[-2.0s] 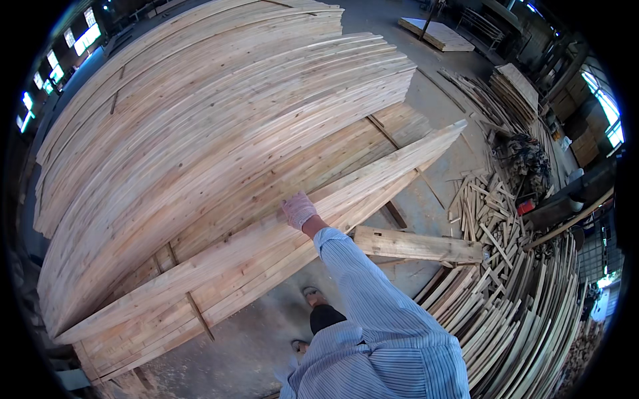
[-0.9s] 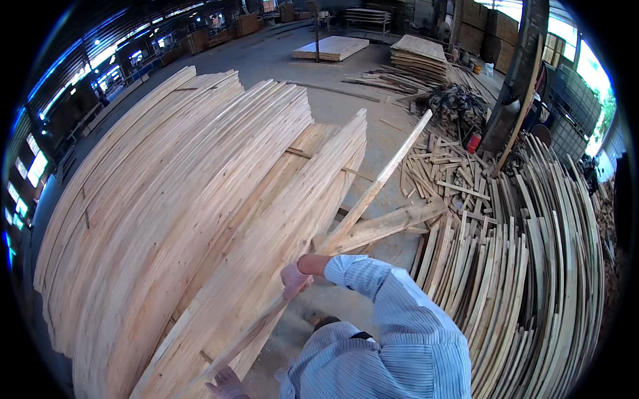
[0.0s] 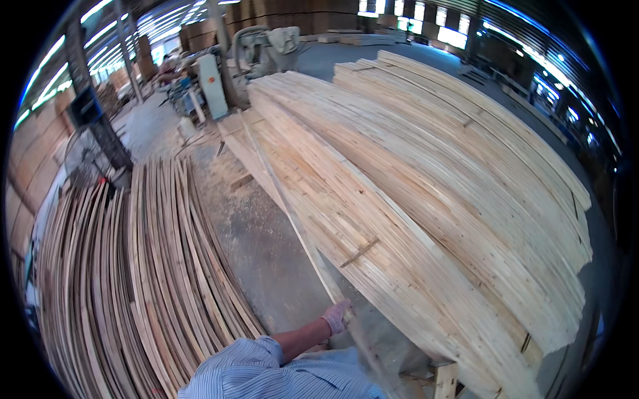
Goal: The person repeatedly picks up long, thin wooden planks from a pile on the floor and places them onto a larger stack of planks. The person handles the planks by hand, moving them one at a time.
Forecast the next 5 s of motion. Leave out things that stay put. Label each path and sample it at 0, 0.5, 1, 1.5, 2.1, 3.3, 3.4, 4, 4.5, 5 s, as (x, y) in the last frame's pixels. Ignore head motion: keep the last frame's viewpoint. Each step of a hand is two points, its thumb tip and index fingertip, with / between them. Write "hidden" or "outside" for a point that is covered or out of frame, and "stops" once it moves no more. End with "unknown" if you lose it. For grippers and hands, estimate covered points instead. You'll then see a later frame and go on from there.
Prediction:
long thin wooden plank: (336, 299) (332, 322) (308, 300) (288, 285) (276, 258) (286, 267) (270, 240) (252, 161) (252, 161) hidden
left hand: (347, 300)/(349, 304) (344, 319)/(349, 322) (319, 303)/(324, 305) (344, 339)/(347, 343) (313, 293)/(319, 298) (290, 268)/(295, 273) (286, 258)/(293, 264) (291, 310)/(293, 313) (297, 310)/(301, 320) (356, 268)/(362, 277)
right hand: outside outside outside (374, 397)/(377, 390) outside (409, 383)/(408, 384) (395, 373)/(393, 371) (369, 329)/(367, 333) (472, 299)/(479, 294) (471, 307)/(471, 308)

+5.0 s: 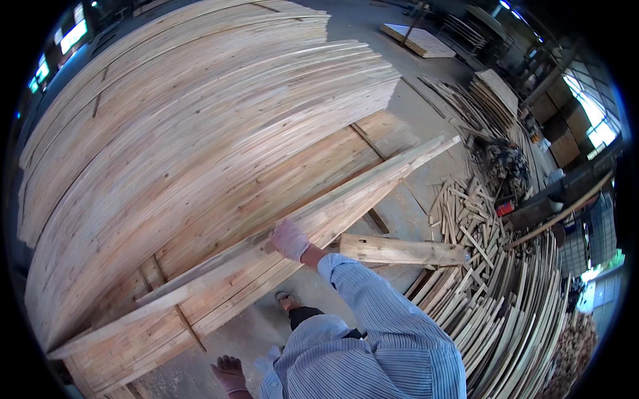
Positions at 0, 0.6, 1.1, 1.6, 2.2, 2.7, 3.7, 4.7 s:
long thin wooden plank: (268, 245) (316, 316) (351, 337) (359, 336) outside outside outside outside
left hand: (208, 364)/(218, 359) (180, 354)/(192, 350) (228, 375)/(221, 369) (230, 382)/(236, 375) (301, 383)/(303, 380) (272, 387)/(280, 381) outside outside/(222, 395)
right hand: (278, 239)/(279, 238) (332, 318)/(330, 313) (375, 343)/(376, 338) (386, 337)/(384, 330) (392, 343)/(389, 333) (375, 359)/(373, 347) (410, 335)/(404, 329) (361, 325)/(360, 312)

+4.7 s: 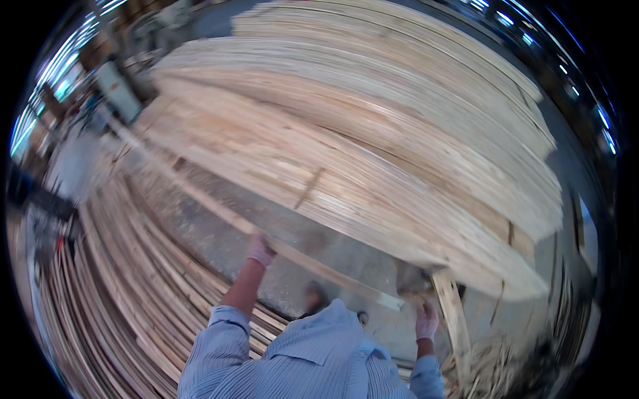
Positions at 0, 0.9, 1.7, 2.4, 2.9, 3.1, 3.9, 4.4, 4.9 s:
long thin wooden plank: (195, 193) (106, 119) (106, 119) (106, 119) (106, 119) (106, 119) hidden hidden hidden
long thin wooden plank: hidden hidden (430, 207) (306, 219) (288, 221) (284, 226) (270, 252) (255, 247) (230, 232)
left hand: (256, 231)/(266, 233) (241, 258)/(251, 259) (296, 222)/(304, 229) (296, 206)/(307, 213) (291, 220)/(302, 222) (289, 229)/(299, 231) (289, 261)/(302, 264) (281, 264)/(301, 260) (272, 256)/(286, 256)
right hand: (417, 310)/(425, 303) (429, 257)/(433, 258) (433, 210)/(435, 213) (409, 308)/(425, 295) (397, 313)/(407, 300) (390, 309)/(398, 296) (415, 332)/(419, 321) (405, 327)/(406, 315) (458, 351)/(458, 349)

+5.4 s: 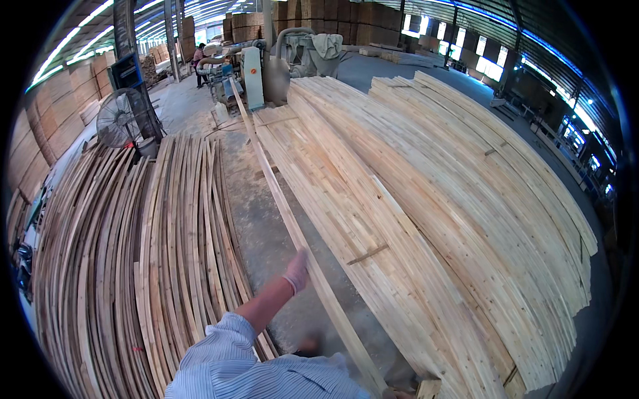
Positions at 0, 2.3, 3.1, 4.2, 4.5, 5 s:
long thin wooden plank: (285, 211) (243, 95) (243, 95) (243, 95) (243, 95) hidden
long thin wooden plank: hidden (448, 296) (429, 314) (341, 276) (336, 290) (314, 286)
left hand: (303, 247)/(315, 254) (303, 307)/(305, 301) (332, 269)/(338, 278) (340, 272)/(348, 283) (339, 290)/(343, 298) (323, 284)/(327, 291)
right hand: outside/(390, 393) (455, 319)/(465, 314) (436, 339)/(440, 338) outside outside outside

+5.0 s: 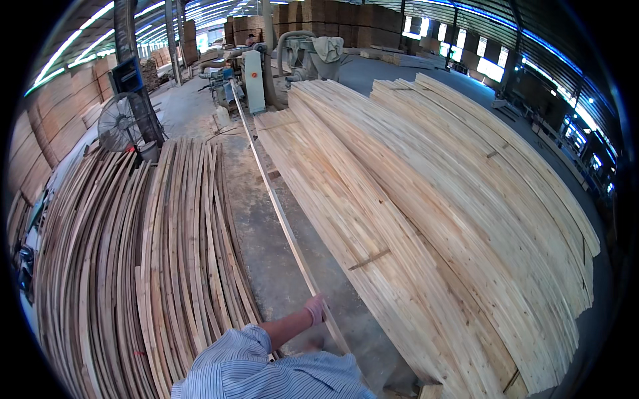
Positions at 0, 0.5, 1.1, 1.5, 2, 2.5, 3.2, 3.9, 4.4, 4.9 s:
long thin wooden plank: (315, 291) (307, 274) (291, 247) (282, 217) (319, 274) (309, 247) (279, 181) (265, 133) (243, 96) (243, 96)
left hand: (324, 290)/(328, 297) (343, 330)/(348, 335) (325, 301)/(328, 306) (307, 246)/(310, 253) (340, 322)/(345, 327) (332, 296)/(335, 304) (332, 311)/(338, 321) (293, 247)/(303, 255) (295, 286)/(304, 297) (310, 282)/(312, 294)
right hand: outside (368, 382)/(366, 386) (381, 394)/(385, 395) (383, 395)/(390, 396) (360, 346)/(367, 350) outside (347, 356)/(355, 345) (383, 365)/(386, 359) (458, 332)/(467, 328) (460, 324)/(460, 326)

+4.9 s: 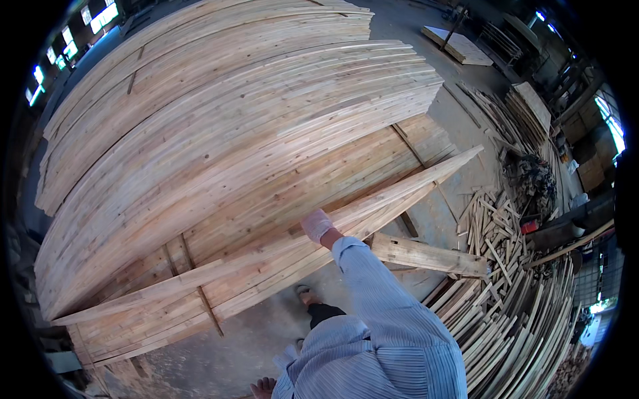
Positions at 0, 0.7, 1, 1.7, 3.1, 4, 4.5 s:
long thin wooden plank: (290, 235) (285, 332) (267, 358) (249, 380) outside outside outside
left hand: (244, 380)/(256, 380) (230, 350)/(240, 342) (231, 360)/(237, 350) (246, 383)/(260, 377) outside outside (287, 393)/(297, 380)
right hand: (308, 227)/(310, 226) (353, 324)/(355, 316) (363, 343)/(365, 339) (377, 349)/(372, 338) (443, 309)/(441, 297) (424, 339)/(416, 324) (328, 388)/(329, 374)

